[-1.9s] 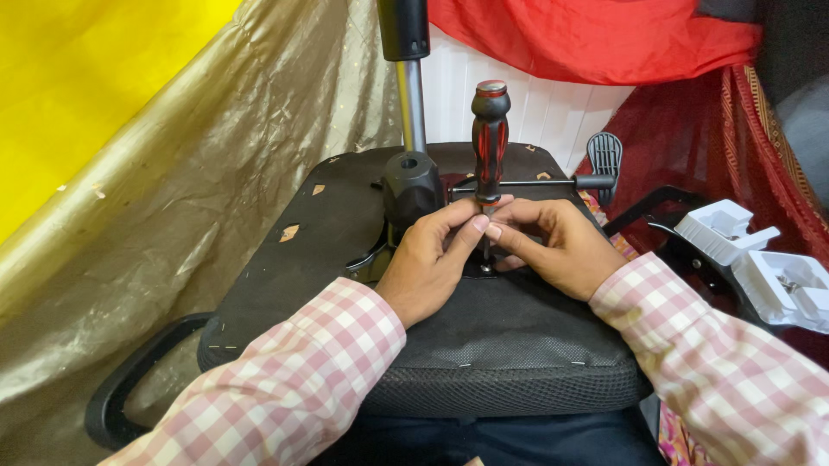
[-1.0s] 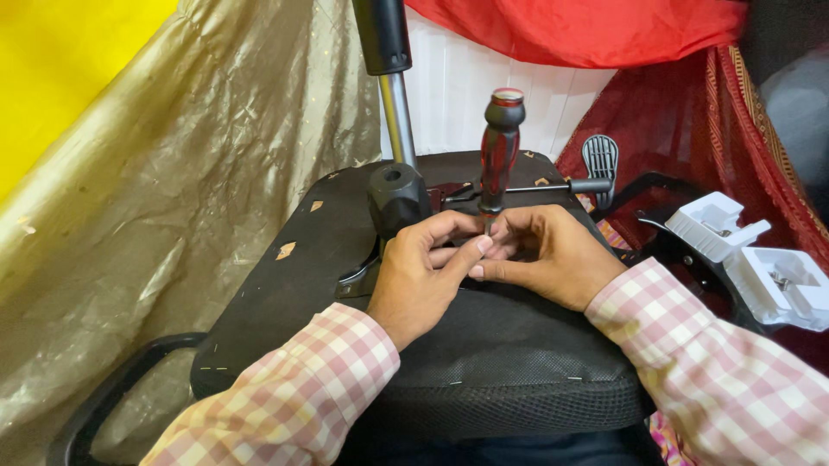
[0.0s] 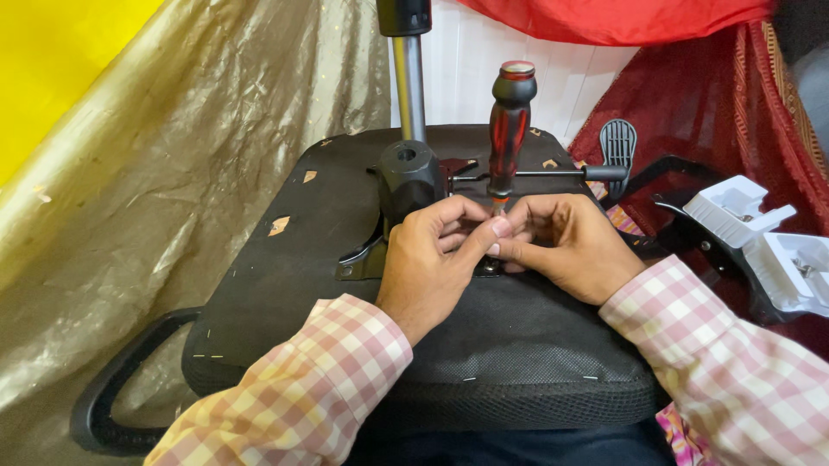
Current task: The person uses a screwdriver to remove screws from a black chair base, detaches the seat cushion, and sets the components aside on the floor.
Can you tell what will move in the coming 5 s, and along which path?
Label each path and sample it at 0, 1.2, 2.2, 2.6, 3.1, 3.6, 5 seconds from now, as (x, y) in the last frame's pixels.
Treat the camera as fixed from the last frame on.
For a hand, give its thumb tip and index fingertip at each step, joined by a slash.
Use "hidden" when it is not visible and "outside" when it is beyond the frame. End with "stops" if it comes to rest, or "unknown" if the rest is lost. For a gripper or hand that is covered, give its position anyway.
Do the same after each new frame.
red and black screwdriver: (504, 166) (524, 162) (542, 154) (516, 152) stops
black chair tilt mechanism with lever: (413, 194) (413, 194) (434, 209) stops
left hand: (500, 224)/(496, 229) (488, 221)/(462, 213) (463, 171)/(458, 160) stops
right hand: (493, 249)/(496, 246) (510, 220)/(520, 210) (513, 211)/(506, 198) (509, 218)/(497, 189) (502, 225)/(494, 205) (506, 223)/(505, 199) (507, 227)/(510, 210)

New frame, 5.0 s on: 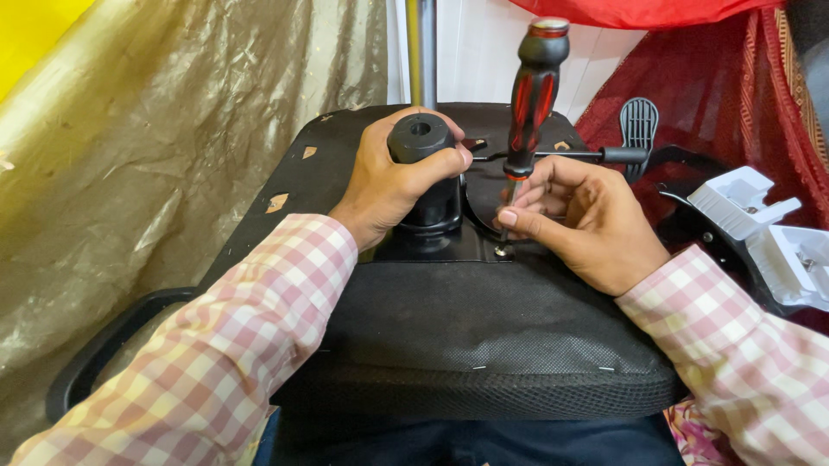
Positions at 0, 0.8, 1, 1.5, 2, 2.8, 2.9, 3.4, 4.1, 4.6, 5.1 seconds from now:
red and black screwdriver: (522, 142) (535, 134) (536, 134) (527, 150) (522, 133) (530, 132) (547, 142) (517, 130) (526, 136) (544, 157) (520, 139)
right hand: (510, 218)/(512, 200) (512, 211)/(490, 184) (507, 216)/(488, 186) (511, 220)/(516, 211) (508, 222)/(503, 201) (509, 214)/(502, 200) (510, 218)/(502, 198) (516, 210)/(503, 191) (517, 211)/(510, 197) (512, 223)/(512, 195) (511, 212)/(507, 201)

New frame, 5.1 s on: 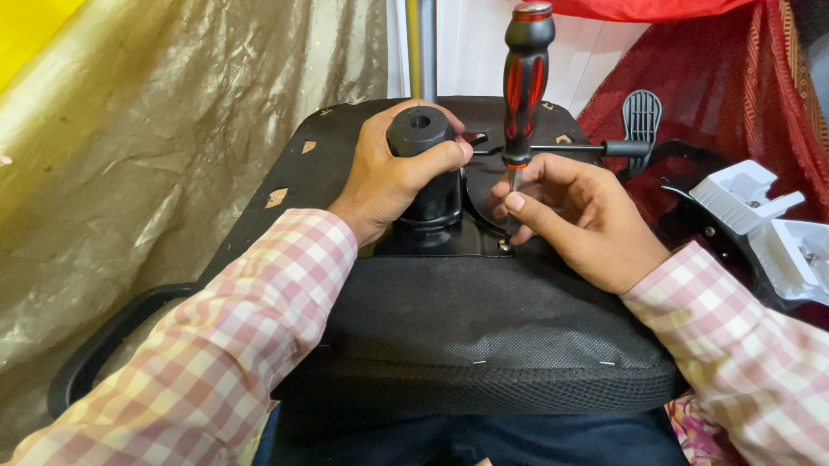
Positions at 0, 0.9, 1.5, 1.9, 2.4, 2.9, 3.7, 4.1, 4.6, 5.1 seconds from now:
red and black screwdriver: (518, 132) (538, 125) (540, 131) (512, 130) (531, 127) (543, 144) (550, 145) (534, 127) (541, 145) (540, 134)
right hand: (510, 206)/(505, 195) (517, 200)/(499, 181) (516, 208)/(514, 177) (509, 213)/(507, 192) (517, 206)/(502, 177) (509, 215)/(511, 194) (515, 212)/(514, 187) (519, 199)/(498, 171) (515, 209)/(524, 192) (513, 208)/(505, 186)

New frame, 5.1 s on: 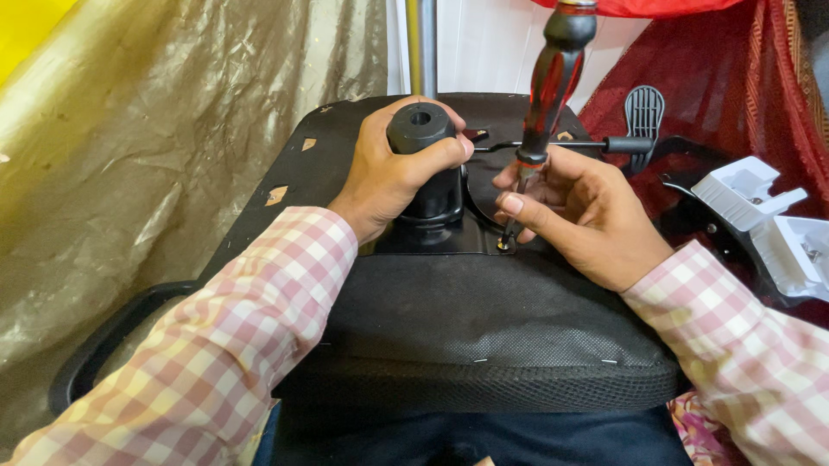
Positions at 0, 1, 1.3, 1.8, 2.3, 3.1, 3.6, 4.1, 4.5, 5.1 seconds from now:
red and black screwdriver: (539, 129) (539, 159) (497, 140) (545, 110) (545, 116) (534, 135) (565, 101) (527, 167) (520, 188) (523, 197)
small silver screw: (503, 243) (503, 243) (503, 243) (503, 243) (503, 243) (503, 243) (503, 243) (503, 243) (503, 243) (522, 213)
right hand: (511, 205)/(503, 182) (510, 221)/(509, 191) (514, 207)/(501, 200) (535, 181)/(522, 171) (528, 188)/(520, 180) (517, 203)/(513, 175) (553, 161)/(533, 132) (554, 194)/(566, 175) (539, 228)/(542, 211) (505, 254)/(502, 238)

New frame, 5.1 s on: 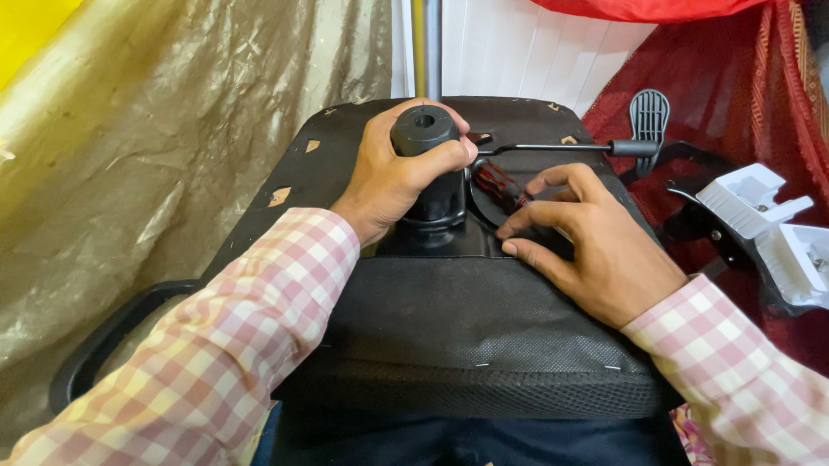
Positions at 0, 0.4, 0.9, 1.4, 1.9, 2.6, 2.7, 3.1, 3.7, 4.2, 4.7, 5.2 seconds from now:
red and black screwdriver: (513, 197) (513, 197) (513, 197) (513, 197) (513, 197) (513, 197) (513, 197) (513, 197) (513, 197) (513, 197) (572, 195) (608, 135)
small silver screw: (527, 213) (539, 194) (554, 172) (621, 191) (681, 193) hidden hidden hidden hidden hidden hidden hidden
black chair tilt mechanism with lever: (434, 192) (437, 193) (434, 196) (434, 198) (440, 200) (453, 204) (455, 203) (457, 205) (468, 206) (467, 203) (468, 201) (460, 203)
left hand: (468, 151)/(464, 138) (469, 153)/(463, 139) (469, 155)/(463, 141) (462, 161)/(457, 147) (468, 166)/(463, 150) (486, 174)/(480, 154) (488, 172)/(481, 155) (486, 175)/(483, 159) (498, 178)/(496, 161) (500, 173)/(499, 154) (505, 178)/(498, 154) (496, 182)/(488, 160)
right hand: (509, 254)/(507, 238) (504, 242)/(512, 220) (568, 181)/(567, 172) (635, 203)/(629, 194) (703, 207)/(695, 199) (827, 270)/outside (820, 273)/(822, 271) (813, 288)/(818, 279) (813, 294)/(805, 273) (687, 226)/(688, 217) (561, 232)/(580, 220) (615, 175)/(592, 184)

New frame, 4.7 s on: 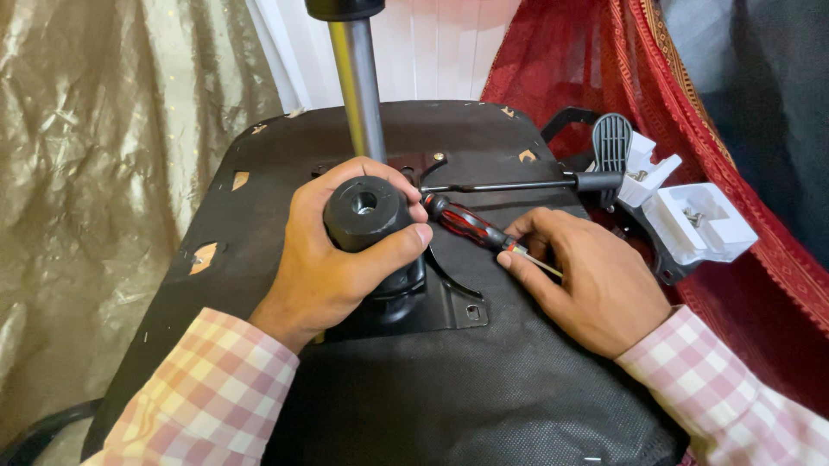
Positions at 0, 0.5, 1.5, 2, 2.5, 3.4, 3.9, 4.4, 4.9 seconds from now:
red and black screwdriver: (503, 242) (527, 176) (442, 76) (430, 75) (422, 75) (408, 86) (418, 77) (421, 90) (429, 68)
black chair tilt mechanism with lever: (389, 269) (380, 275) (379, 264) (377, 266) (376, 267) (369, 282) (364, 281) (344, 264) (340, 270)
left hand: (424, 234)/(410, 204) (415, 241)/(400, 216) (412, 225)/(399, 199) (411, 226)/(398, 201) (411, 225)/(398, 200) (412, 245)/(395, 215) (407, 252)/(393, 218) (359, 238)/(355, 206) (362, 247)/(358, 214)
right hand: (500, 261)/(515, 238) (540, 192)/(519, 203) (428, 85)/(438, 83) (418, 103)/(426, 90) (422, 106)/(423, 82) (412, 135)/(427, 133) (419, 129)/(431, 126) (421, 135)/(436, 124) (401, 46)/(426, 89)

